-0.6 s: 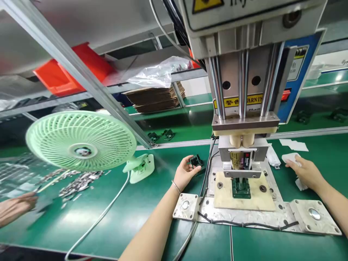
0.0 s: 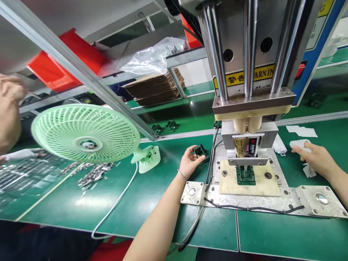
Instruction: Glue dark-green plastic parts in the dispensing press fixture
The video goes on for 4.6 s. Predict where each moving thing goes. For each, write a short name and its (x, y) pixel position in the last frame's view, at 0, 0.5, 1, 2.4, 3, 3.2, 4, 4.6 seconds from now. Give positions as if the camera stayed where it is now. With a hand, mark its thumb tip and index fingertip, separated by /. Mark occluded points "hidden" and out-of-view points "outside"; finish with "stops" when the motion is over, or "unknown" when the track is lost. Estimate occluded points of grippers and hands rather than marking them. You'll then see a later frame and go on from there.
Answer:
dark-green plastic part: (200, 152) (201, 152) (201, 152) (201, 153) (202, 153) (201, 152) (201, 152) (211, 175)
white wiping tissue: (302, 148) (302, 148) (302, 148) (302, 149) (302, 148) (303, 148) (305, 149) (264, 164)
left hand: (205, 156)/(197, 147) (206, 157)/(198, 147) (206, 158)/(198, 147) (205, 159)/(200, 146) (206, 159)/(199, 148) (206, 159)/(199, 148) (206, 159)/(199, 148) (212, 174)/(212, 164)

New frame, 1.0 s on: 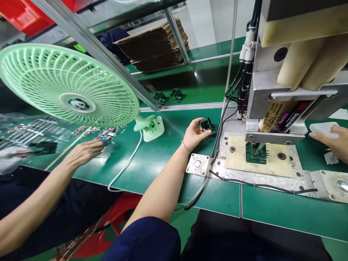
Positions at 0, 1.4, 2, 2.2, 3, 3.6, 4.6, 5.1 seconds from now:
dark-green plastic part: (206, 125) (207, 126) (207, 126) (207, 126) (206, 126) (219, 150) (257, 153) (256, 149)
white wiping tissue: (325, 131) (324, 132) (324, 132) (324, 131) (328, 132) (279, 143) hidden hidden
left hand: (211, 132)/(203, 120) (211, 133)/(205, 119) (211, 133)/(204, 121) (211, 133)/(204, 121) (211, 133)/(204, 121) (221, 148)/(219, 139) (263, 165)/(254, 140) (263, 160)/(254, 139)
right hand: (309, 133)/(331, 138) (308, 134)/(329, 138) (308, 134)/(329, 138) (308, 135)/(329, 139) (310, 134)/(331, 140) (259, 156)/(277, 148) unknown

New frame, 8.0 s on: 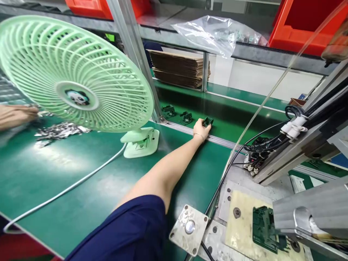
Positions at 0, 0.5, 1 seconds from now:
dark-green plastic part: (207, 123) (207, 160) (210, 158)
left hand: (211, 126)/(205, 124) (212, 169)/(200, 158) (213, 163)/(209, 147)

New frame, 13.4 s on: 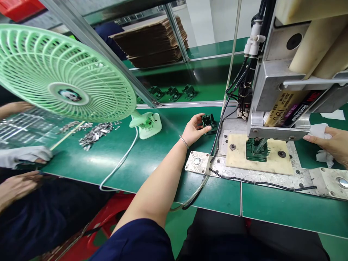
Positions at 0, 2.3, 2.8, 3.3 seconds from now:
dark-green plastic part: (257, 149) (283, 195) (309, 204) (339, 215)
dark-green plastic part: (209, 122) (243, 159) (256, 146) (255, 147)
white wiping tissue: hidden (303, 178) (337, 194) outside
left hand: (212, 128)/(205, 116) (251, 155)/(241, 150) (264, 160)/(253, 136) (209, 180)/(209, 157)

